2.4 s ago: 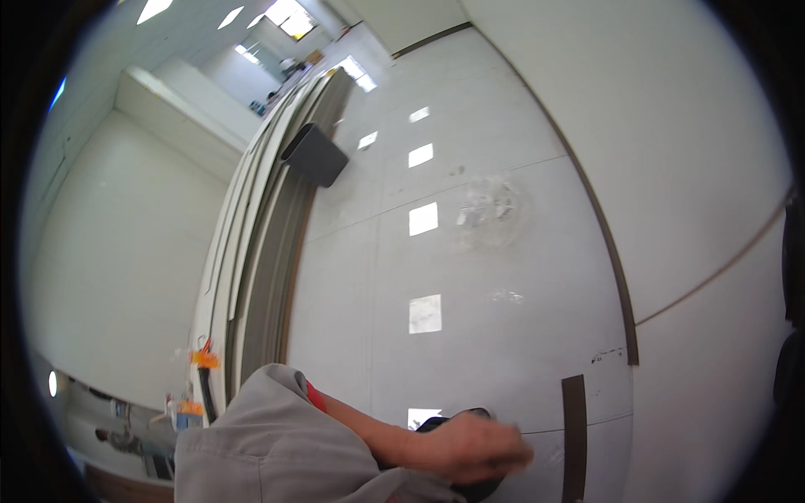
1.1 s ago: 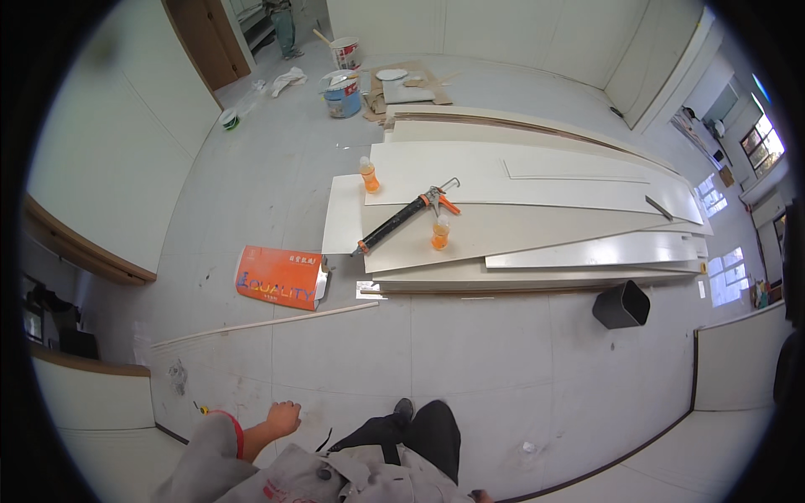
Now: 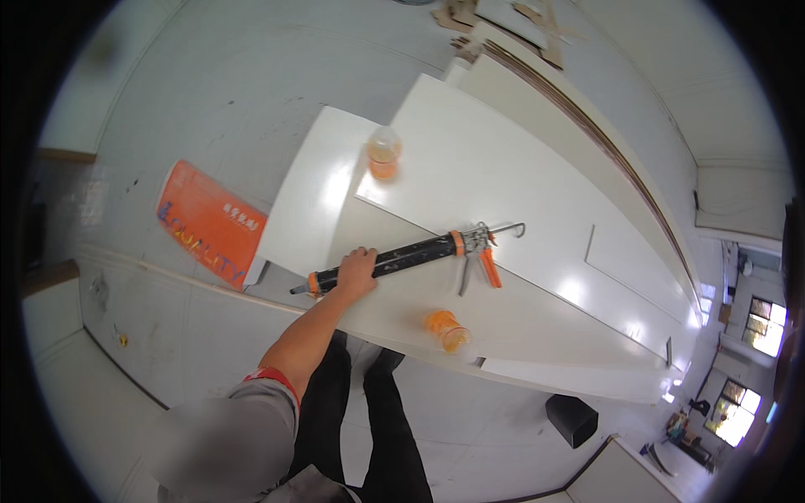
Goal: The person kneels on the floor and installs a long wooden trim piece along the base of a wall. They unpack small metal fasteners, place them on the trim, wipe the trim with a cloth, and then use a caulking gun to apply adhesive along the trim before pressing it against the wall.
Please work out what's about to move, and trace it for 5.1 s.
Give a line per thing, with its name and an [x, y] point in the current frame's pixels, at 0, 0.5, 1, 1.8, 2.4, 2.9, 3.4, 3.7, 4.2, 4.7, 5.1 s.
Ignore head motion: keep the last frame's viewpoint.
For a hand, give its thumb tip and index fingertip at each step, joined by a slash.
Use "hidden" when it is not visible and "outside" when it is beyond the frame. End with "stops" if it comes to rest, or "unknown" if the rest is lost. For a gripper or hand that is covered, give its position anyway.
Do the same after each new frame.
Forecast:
black and orange caulking gun: [410, 257] [289, 366] [161, 410] [120, 431] [112, 457] [147, 456] [160, 488] [165, 491] [163, 488] [135, 458] [121, 436]
left hand: [369, 279]/[371, 256] [270, 403]/[249, 376] [187, 453]/[166, 436] [148, 449]/[141, 452] [143, 470]/[153, 487] [186, 469]/[182, 461] [197, 488]/[189, 479] [199, 488]/[192, 478] [196, 485]/[190, 474] [157, 459]/[155, 446] [144, 437]/[142, 423]
right hand: outside [589, 377]/[567, 335] [92, 390]/[117, 358] [78, 373]/[90, 369] [74, 386]/[85, 400] [114, 399]/[123, 410] [114, 439]/[123, 445] [119, 445]/[126, 448] [119, 446]/[125, 445] [85, 408]/[92, 403] [77, 389]/[84, 387]

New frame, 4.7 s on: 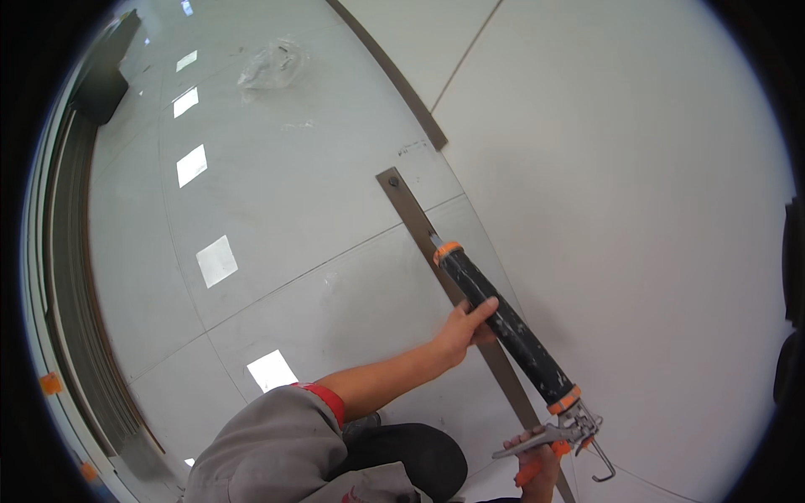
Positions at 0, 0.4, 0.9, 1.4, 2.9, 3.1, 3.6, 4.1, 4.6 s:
black and orange caulking gun: [518, 342] [522, 369] [538, 381] [541, 396] [545, 450] [541, 447] [541, 447] [541, 471] [534, 481]
left hand: [491, 301]/[493, 308] [501, 330]/[499, 338] [514, 348]/[520, 358] [524, 362]/[525, 375] [544, 426]/[536, 424] [539, 423]/[530, 422] [539, 420]/[528, 419] [544, 446]/[534, 445] [542, 457]/[529, 458]
right hand: [547, 445]/[538, 430] [544, 460]/[535, 449] [560, 470]/[554, 458] [557, 464]/[549, 458] [544, 496]/[539, 489] [539, 495]/[535, 488] [537, 494]/[533, 489] outside outside

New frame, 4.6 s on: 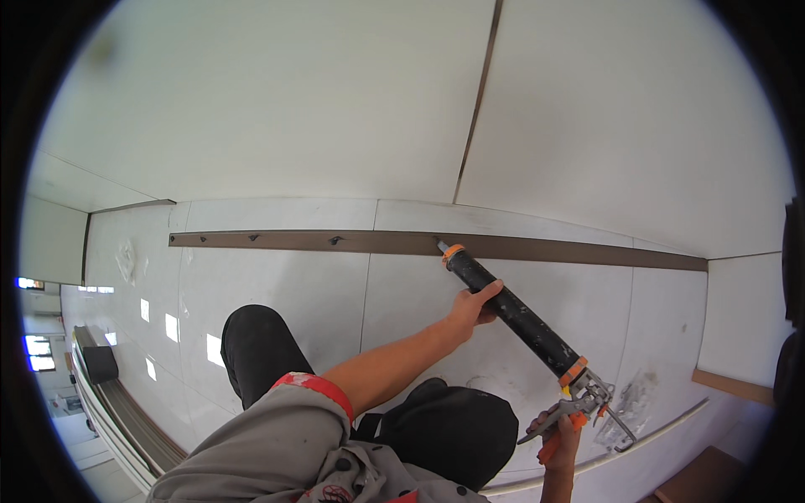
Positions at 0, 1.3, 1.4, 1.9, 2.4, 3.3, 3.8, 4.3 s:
black and orange caulking gun: [526, 324] [550, 327] [550, 324] [555, 315] [552, 324] [560, 334] [558, 333] [561, 339]
left hand: [498, 282]/[495, 296] [540, 291]/[530, 307] [523, 300]/[511, 310] [474, 268]/[471, 276] [506, 320]/[502, 327] [540, 279]/[540, 293] [541, 277]/[539, 293] [553, 283]/[551, 298]
right hand: [562, 418]/[556, 409] [555, 430]/[545, 424] [558, 426]/[547, 420] [570, 419]/[554, 413] [583, 425]/[564, 418] [564, 435]/[559, 424] [562, 428]/[555, 422] [551, 437]/[553, 424]

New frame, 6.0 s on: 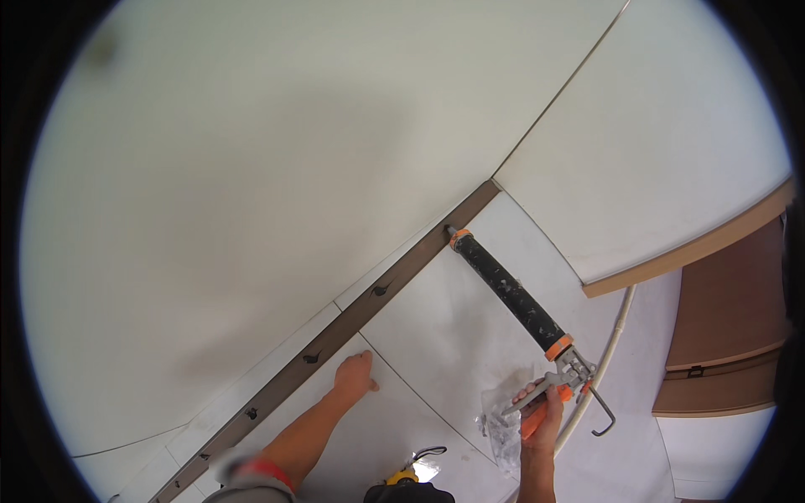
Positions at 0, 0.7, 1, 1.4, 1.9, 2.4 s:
black and orange caulking gun: [518, 299] [530, 290] stops
left hand: [377, 388]/[366, 367] [370, 398]/[360, 379] [364, 413]/[354, 394] [366, 419]/[355, 402] [368, 423]/[356, 404] [369, 427]/[357, 406]
right hand: [555, 387]/[541, 383] [558, 380]/[543, 371] [559, 365]/[546, 358] [561, 358]/[548, 355] [561, 361]/[550, 359] [594, 362]/[555, 347]

